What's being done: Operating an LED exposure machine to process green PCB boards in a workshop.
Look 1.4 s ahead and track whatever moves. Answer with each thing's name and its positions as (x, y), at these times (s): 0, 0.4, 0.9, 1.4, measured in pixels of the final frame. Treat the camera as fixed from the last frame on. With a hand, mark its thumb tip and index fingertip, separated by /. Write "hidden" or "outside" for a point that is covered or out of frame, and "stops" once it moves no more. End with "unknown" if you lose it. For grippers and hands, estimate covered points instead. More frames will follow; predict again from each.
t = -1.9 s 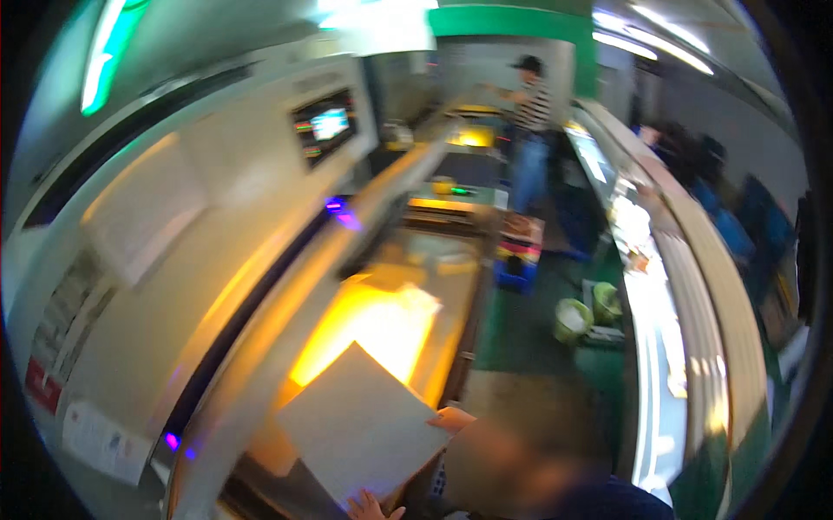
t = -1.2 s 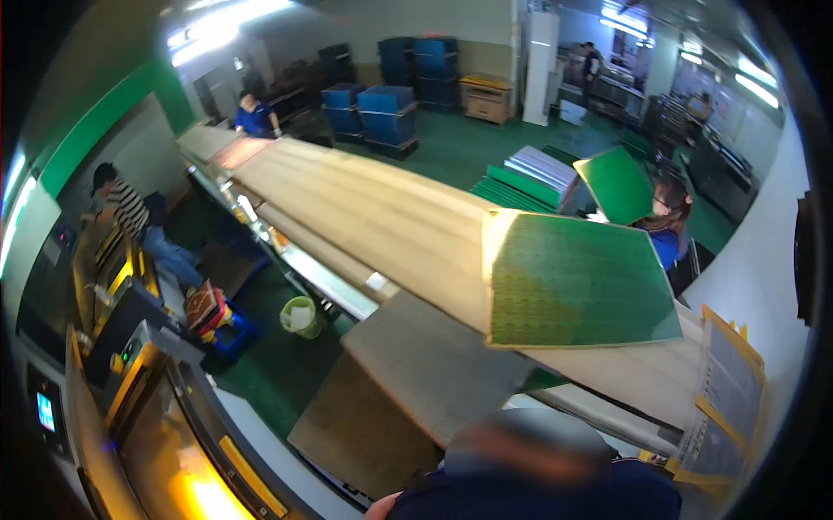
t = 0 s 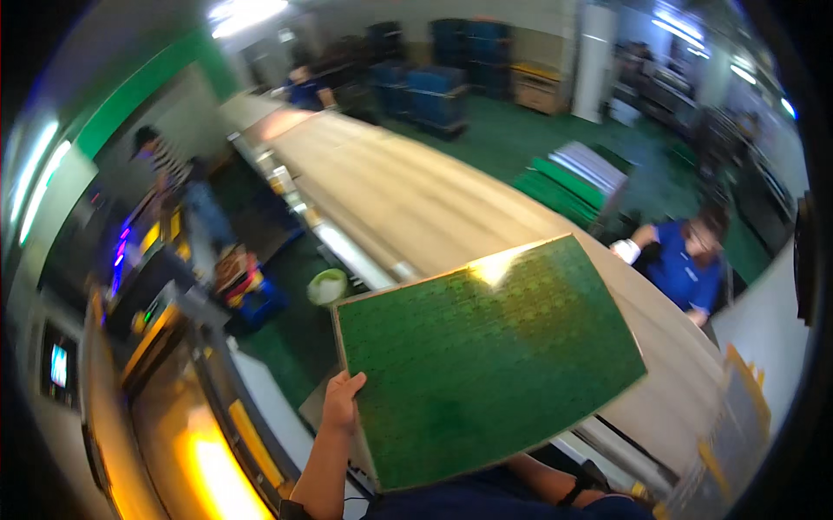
green PCB panel with small block pattern: (484, 360) (228, 440) outside outside
left hand: (362, 378)/(371, 374) (276, 508)/(273, 503) outside outside
right hand: (457, 439)/(453, 432) (418, 447)/(417, 449) (319, 462)/(321, 459) (113, 443)/(92, 432)

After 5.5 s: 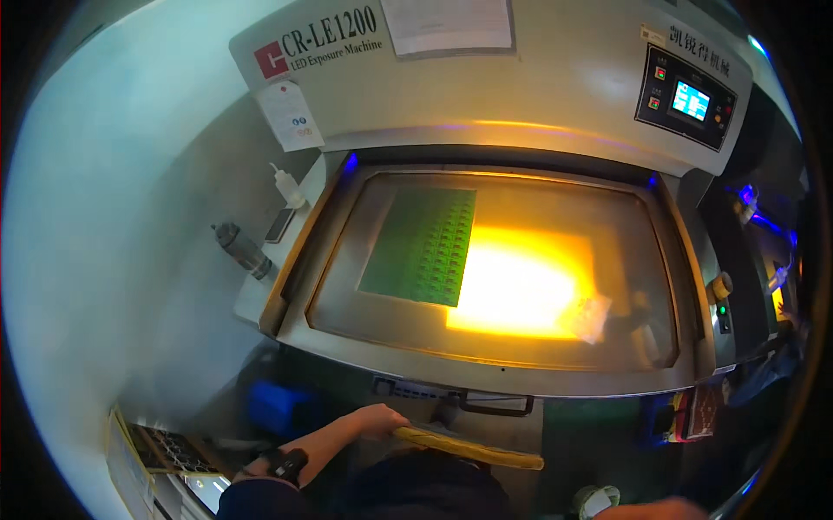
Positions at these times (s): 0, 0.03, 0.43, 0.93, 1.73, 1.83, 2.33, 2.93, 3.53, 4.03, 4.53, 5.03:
yellow squeegee: (469, 448) (469, 445) (409, 345) (416, 225) (403, 342) (403, 344) (433, 287) (459, 195) (414, 348) (484, 345) (494, 349) (422, 293)
left hand: (387, 436)/(402, 428) (386, 434)/(402, 427) (353, 350)/(369, 334) (372, 229)/(387, 215) (347, 342)/(367, 328) (345, 353)/(366, 334) (386, 293)/(399, 274) (416, 197)/(427, 184) (357, 338)/(371, 329) (427, 358)/(436, 344) (431, 376)/(443, 351) (372, 303)/(389, 287)
right hand: outside outside (457, 370)/(449, 345) (459, 237)/(448, 219) (455, 358)/(442, 333) (453, 363)/(441, 336) (483, 301)/(470, 278) (499, 206)/(486, 190) (461, 373)/(449, 344) (695, 333)/(717, 322) (690, 320)/(703, 317) (466, 299)/(458, 282)

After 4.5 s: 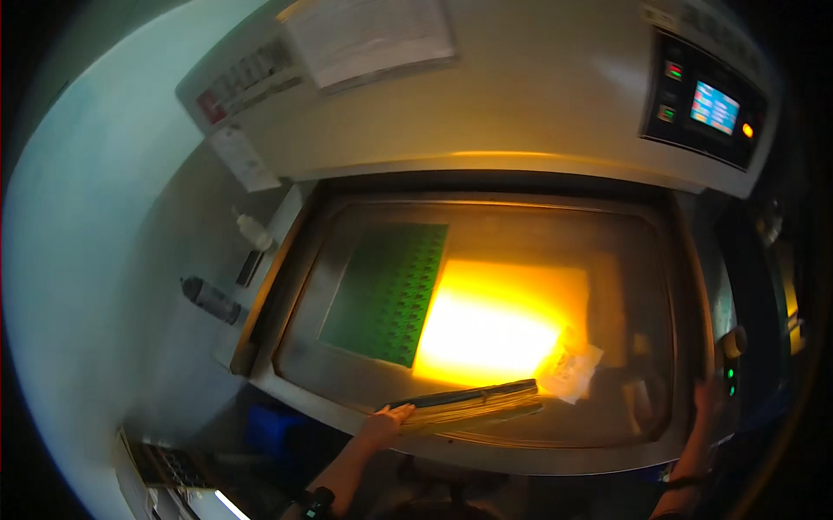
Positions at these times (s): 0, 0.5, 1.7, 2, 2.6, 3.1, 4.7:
dark glossy PCB panel: hidden hidden hidden hidden (415, 215) (415, 215) (389, 344)
yellow squeegee: (466, 406) (375, 330) (387, 357) (415, 392) (430, 402) (423, 422) hidden
left hand: (396, 431)/(410, 407) (345, 349)/(362, 333) (349, 359)/(361, 349) (373, 380)/(389, 372) (403, 409)/(407, 392) (403, 388)/(429, 394) (369, 407)/(368, 371)
right hand: (699, 378)/(714, 372) (433, 357)/(425, 338) (440, 387)/(425, 359) (475, 442)/(487, 431) outside outside (397, 395)/(433, 378)

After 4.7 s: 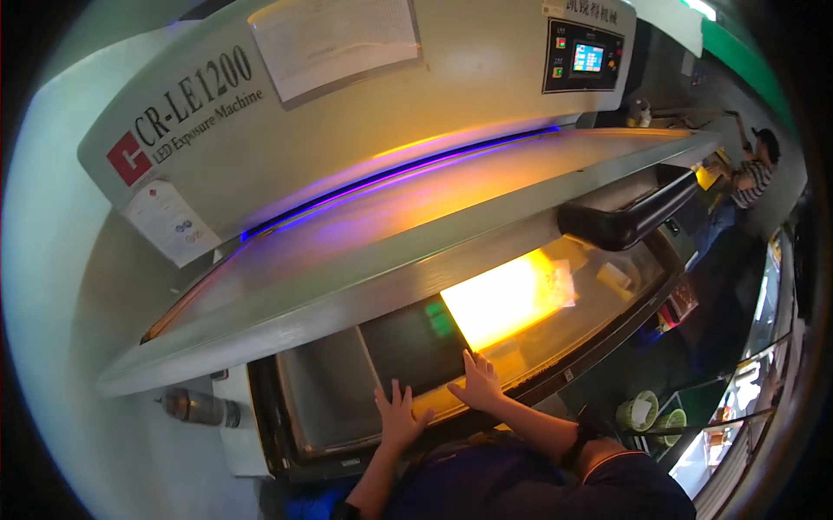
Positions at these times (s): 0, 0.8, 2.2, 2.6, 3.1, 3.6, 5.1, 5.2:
dark glossy PCB panel: (414, 344) (407, 338) outside hidden hidden hidden hidden hidden
green PCB panel with striped pattern: hidden hidden hidden hidden hidden hidden outside (585, 517)
left hand: (431, 412)/(403, 386) (341, 396)/(359, 394) (450, 464)/(449, 468) (426, 475)/(426, 475) (422, 506)/(425, 502) (434, 506)/(436, 505) (504, 506)/(512, 495) (477, 497)/(488, 482)
right hand: (450, 383)/(467, 350) (451, 369)/(469, 375) outside outside outside outside outside outside

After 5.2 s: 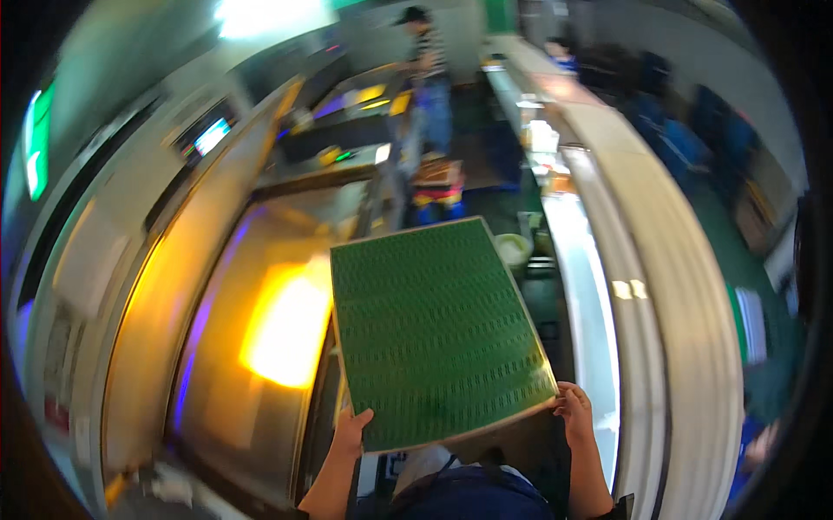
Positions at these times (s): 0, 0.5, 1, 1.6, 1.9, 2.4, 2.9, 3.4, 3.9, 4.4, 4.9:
green PCB panel with striped pattern: (437, 333) (240, 391) (226, 371) (235, 375) stops
transparent exposure frame lid with black handle: (182, 260) (182, 260) (182, 260) (219, 309) (263, 336) (279, 338) (290, 340) stops
left hand: (371, 410)/(372, 397) (262, 449)/(259, 448) (288, 419)/(271, 417) (321, 404)/(311, 410) (358, 373)/(361, 358) (275, 417)/(258, 422) (325, 370)/(287, 377) (329, 369)/(284, 373) (329, 373)/(281, 378) (326, 367)/(283, 371) (328, 352)/(286, 359)
right hand: (568, 390)/(559, 387) (422, 354)/(418, 358) (198, 200)/(183, 174) (314, 277)/(306, 264) (394, 329)/(391, 317) (406, 332)/(405, 320) (404, 309)/(401, 306) (377, 311)/(375, 303) (378, 365)/(378, 361) (401, 343)/(401, 340) (532, 278)/(525, 274)

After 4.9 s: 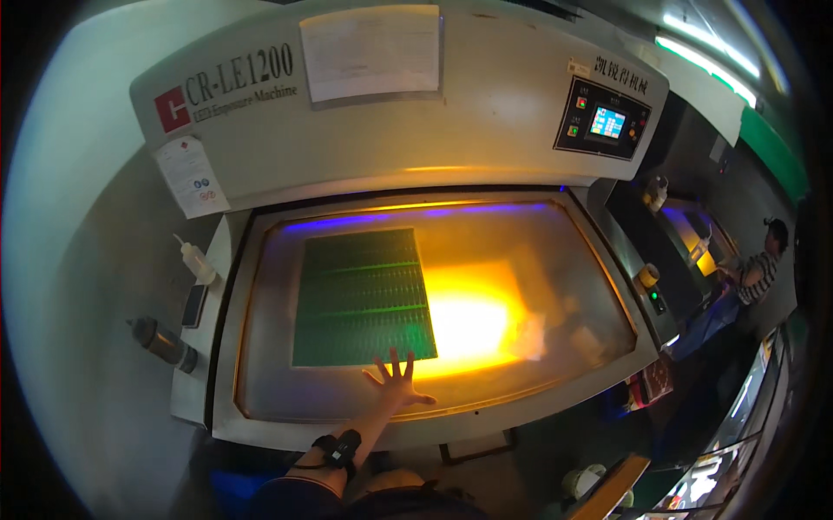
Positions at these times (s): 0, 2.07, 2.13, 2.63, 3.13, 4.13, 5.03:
yellow squeegee: (609, 489) (343, 287) (347, 317) (409, 426) (400, 291) (423, 372) (447, 393)
left hand: (436, 403)/(409, 354) (293, 305)/(305, 282) (295, 336)/(308, 313) (338, 450)/(351, 422) (344, 304)/(358, 284) (365, 369)/(363, 356) (403, 429)/(406, 399)
right hand: outside (397, 293)/(378, 274) (404, 324)/(385, 305) (462, 427)/(445, 408) (456, 293)/(434, 278) (470, 353)/(451, 337) (614, 317)/(627, 304)

